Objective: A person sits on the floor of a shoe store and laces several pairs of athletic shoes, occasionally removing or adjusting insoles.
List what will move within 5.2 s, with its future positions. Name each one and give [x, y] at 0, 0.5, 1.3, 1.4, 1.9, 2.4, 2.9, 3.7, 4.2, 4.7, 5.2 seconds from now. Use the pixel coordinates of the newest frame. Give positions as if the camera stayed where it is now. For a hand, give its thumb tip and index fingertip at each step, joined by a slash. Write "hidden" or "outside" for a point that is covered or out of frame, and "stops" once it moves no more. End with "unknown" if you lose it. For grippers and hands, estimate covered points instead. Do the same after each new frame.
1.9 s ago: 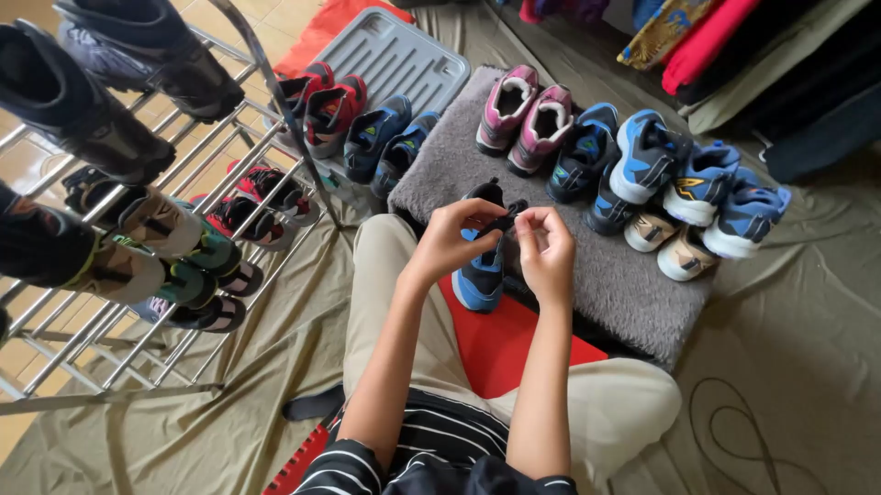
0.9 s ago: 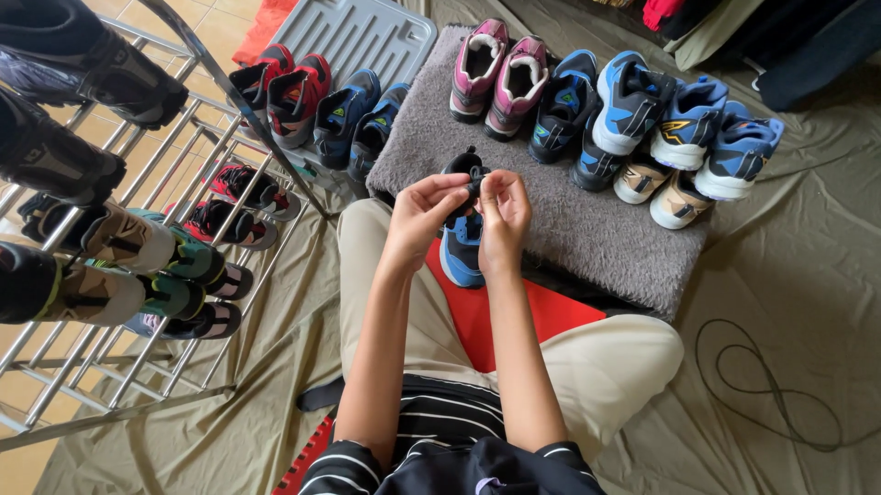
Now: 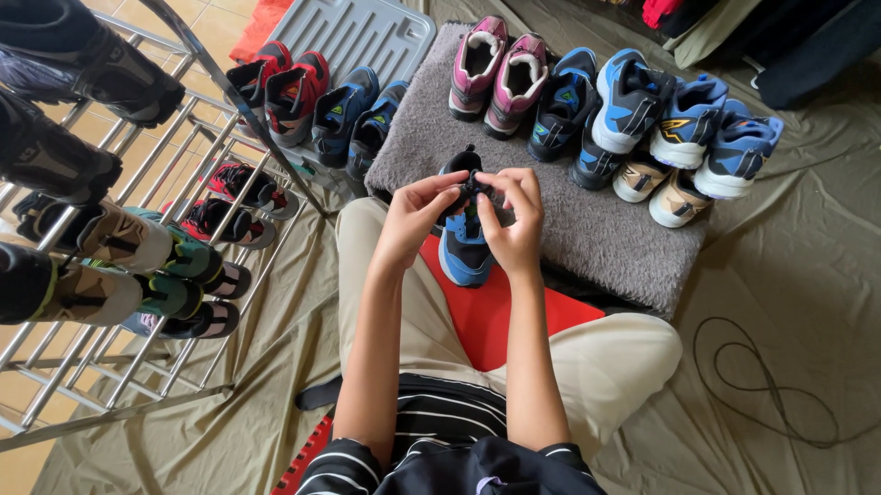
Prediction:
blue and black sneaker: [464, 231] [464, 231] [464, 231] [464, 231] [464, 231] [466, 219] [468, 228] [476, 253] [453, 206] [464, 219] [454, 211]
bundled black shoelace: [474, 184] [482, 196] [483, 202] [483, 199] [487, 209] [522, 192] stops
left hand: [457, 192]/[462, 176] [472, 201]/[476, 187] [472, 217]/[481, 207] [473, 216]/[478, 204] [478, 212]/[481, 196] [452, 219]/[448, 206] [451, 223]/[445, 214] [435, 232]/[454, 244] [436, 232]/[438, 217] [442, 234]/[437, 224] [436, 221]/[433, 216]
right hand: [481, 193]/[476, 176] [487, 192]/[485, 190] [488, 195]/[485, 189] [489, 193]/[484, 187] [498, 211]/[497, 204] [532, 223]/[540, 215] [475, 244]/[490, 228] [514, 228]/[478, 206] [462, 239]/[467, 210] [510, 184]/[500, 181] [474, 215]/[476, 217]

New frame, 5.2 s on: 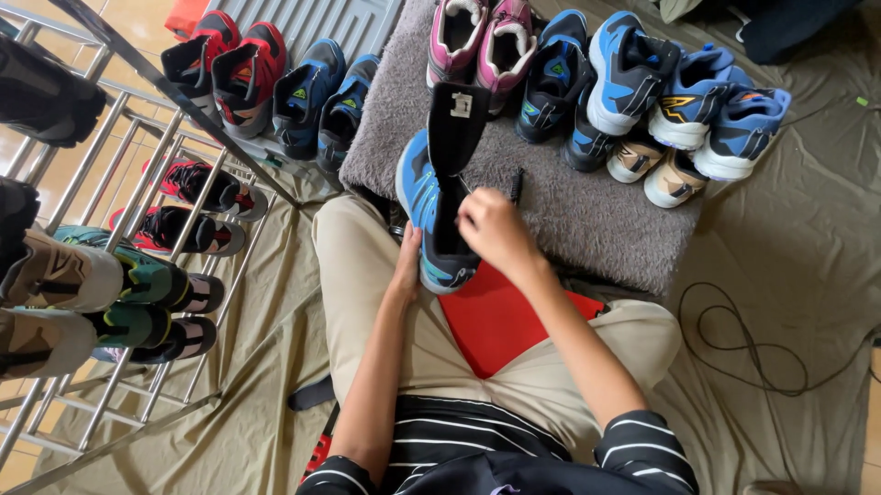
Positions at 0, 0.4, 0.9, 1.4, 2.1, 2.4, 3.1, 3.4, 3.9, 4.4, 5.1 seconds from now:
blue and black sneaker: [438, 209] [444, 211] [445, 208] [463, 210] [451, 210] [460, 213] [455, 218] [465, 207] stops
black insole with white underside: hidden hidden hidden hidden [483, 237] [477, 241] [518, 255] [479, 214] [462, 213] [484, 228] [502, 233]
left hand: [418, 220]/[412, 208] [448, 243]/[420, 210] [455, 239]/[420, 209] [472, 251]/[436, 210] [449, 239]/[423, 218] [451, 240]/[433, 221] [432, 221]/[423, 214] [432, 198]/[461, 181] [435, 190]/[431, 176] [478, 202]/[475, 189] [490, 201]/[493, 189]
right hand: [463, 217]/[465, 220] [455, 256]/[454, 222] [455, 250]/[458, 221] [470, 250]/[471, 232] [473, 244]/[471, 233] [482, 249]/[472, 245] [539, 297]/[525, 300] [498, 287]/[490, 288] [532, 241]/[550, 209] [548, 216]/[572, 174] [587, 192]/[557, 183]

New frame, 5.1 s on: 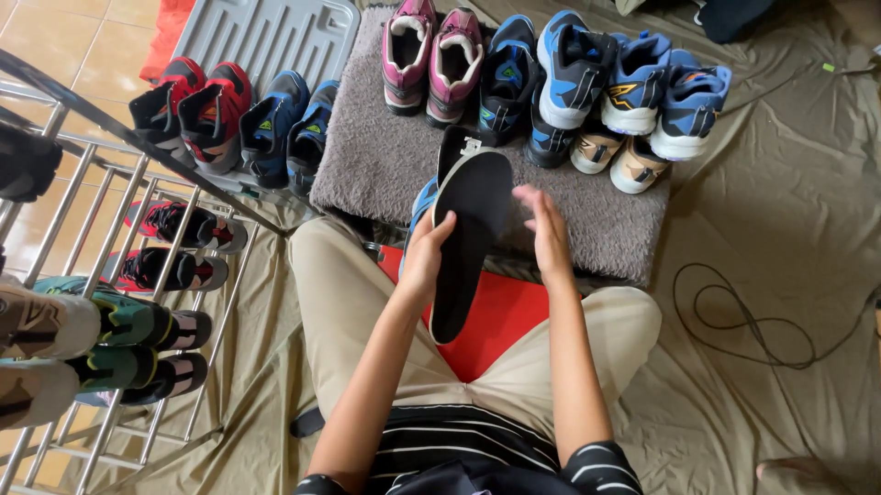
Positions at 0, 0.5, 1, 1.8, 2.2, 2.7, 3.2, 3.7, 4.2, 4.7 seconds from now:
blue and black sneaker: [427, 206] [427, 206] [427, 206] [427, 206] [427, 206] [419, 236] [424, 198] [425, 240] [427, 231] [419, 226]
black insole with white underside: [467, 241] [495, 220] [552, 209] [322, 210] [302, 236] [346, 231] [362, 250] [364, 195] [374, 204] [369, 188]
left hand: [450, 212]/[454, 200] [500, 207]/[517, 172] [490, 179]/[479, 150] [301, 222]/[308, 207] [313, 246]/[289, 228] [338, 235]/[346, 247] [357, 248]/[378, 251] [358, 212]/[353, 189] [384, 236]/[353, 218] [373, 242]/[359, 221]
right hand: [541, 193]/[515, 188] [506, 242]/[498, 229] [562, 232]/[560, 212] [487, 219]/[484, 208] [468, 221]/[470, 208] [443, 222]/[465, 210] [352, 226]/[336, 211] [444, 234]/[477, 203] [450, 220]/[446, 207] [426, 218]/[444, 193]

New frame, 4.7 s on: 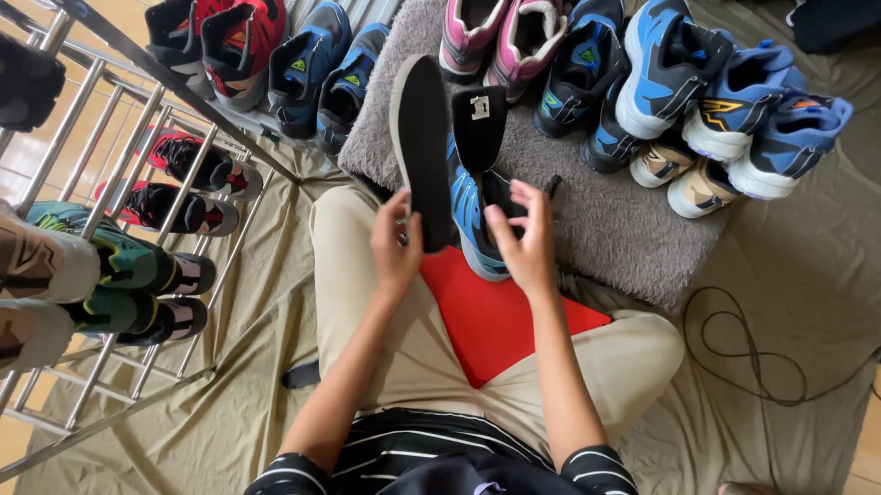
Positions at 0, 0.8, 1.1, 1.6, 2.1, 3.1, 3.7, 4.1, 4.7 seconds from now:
blue and black sneaker: [478, 213] [473, 197] [475, 197] [475, 196] [471, 196] [479, 199] [480, 194] stops
black insole with white underside: [423, 154] [557, 259] [536, 232] [512, 238] [498, 233] [501, 213] [492, 226] hidden hidden
left hand: [416, 216]/[405, 191] [493, 216]/[462, 189] [479, 213]/[464, 193] stops
right hand: [489, 207]/[513, 180] [548, 263]/[544, 267] [530, 236]/[531, 244] [488, 207]/[496, 217] [480, 213]/[483, 204] [508, 207]/[505, 209] [496, 232]/[497, 236] [488, 213]/[498, 238] [496, 235]/[505, 241]

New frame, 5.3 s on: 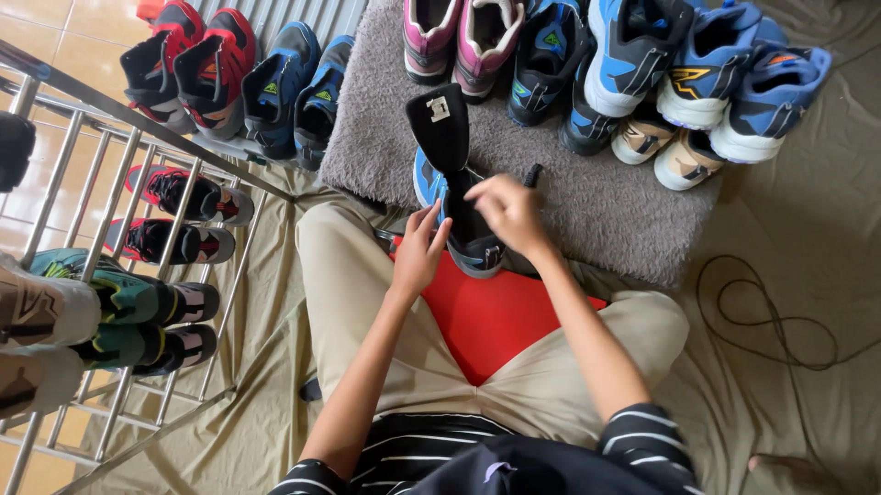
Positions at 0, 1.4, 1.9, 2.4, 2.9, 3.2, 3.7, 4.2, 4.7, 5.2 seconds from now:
blue and black sneaker: [456, 203] [459, 195] [473, 187] [473, 195] [470, 190] [471, 187] [472, 193] [558, 18] [559, 10] outside
left hand: [450, 222]/[440, 200] [451, 218]/[441, 196] [461, 186]/[442, 135] [458, 194]/[465, 165] [474, 210]/[465, 162] [480, 237]/[474, 208] [405, 232]/[418, 214] [402, 229]/[415, 216] [408, 237]/[416, 223] [410, 238]/[418, 227]
right hand: [481, 198]/[468, 201] [492, 186]/[495, 168] [503, 201]/[507, 187] [492, 188]/[510, 132] [486, 201]/[488, 174] [489, 219]/[487, 195] [468, 262]/[487, 235] [520, 82]/[565, 53] [540, 43]/outside [507, 158]/[528, 136]

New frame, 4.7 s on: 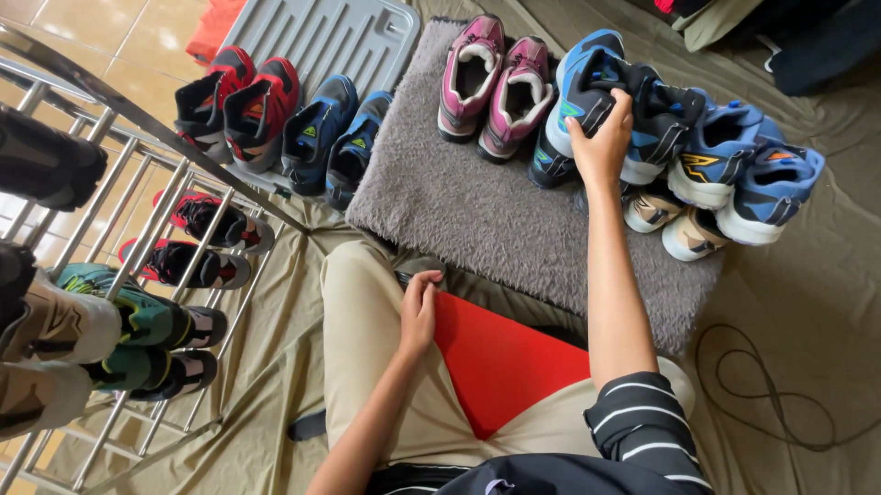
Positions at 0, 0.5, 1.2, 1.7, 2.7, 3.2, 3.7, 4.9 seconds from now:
blue and black sneaker: [585, 94] [589, 69] stops
pair of red and grey sneakers: [200, 243] [200, 243] [200, 243] [200, 243] [194, 223] [239, 283] [256, 263] [546, 293]
left hand: [430, 288]/[439, 276] [432, 290]/[441, 280] [321, 316]/[333, 307] [226, 294]/[193, 281] [251, 242]/[231, 236] [254, 297]/[237, 290] [276, 314]/[257, 274] [531, 321]/[517, 279]
right hand: [570, 124]/[612, 92] [530, 222]/[550, 203] [549, 267]/[559, 248] [535, 297]/[543, 262] [534, 293]/[541, 257] [533, 294]/[544, 259] [544, 285]/[554, 254] [613, 297]/[608, 283]

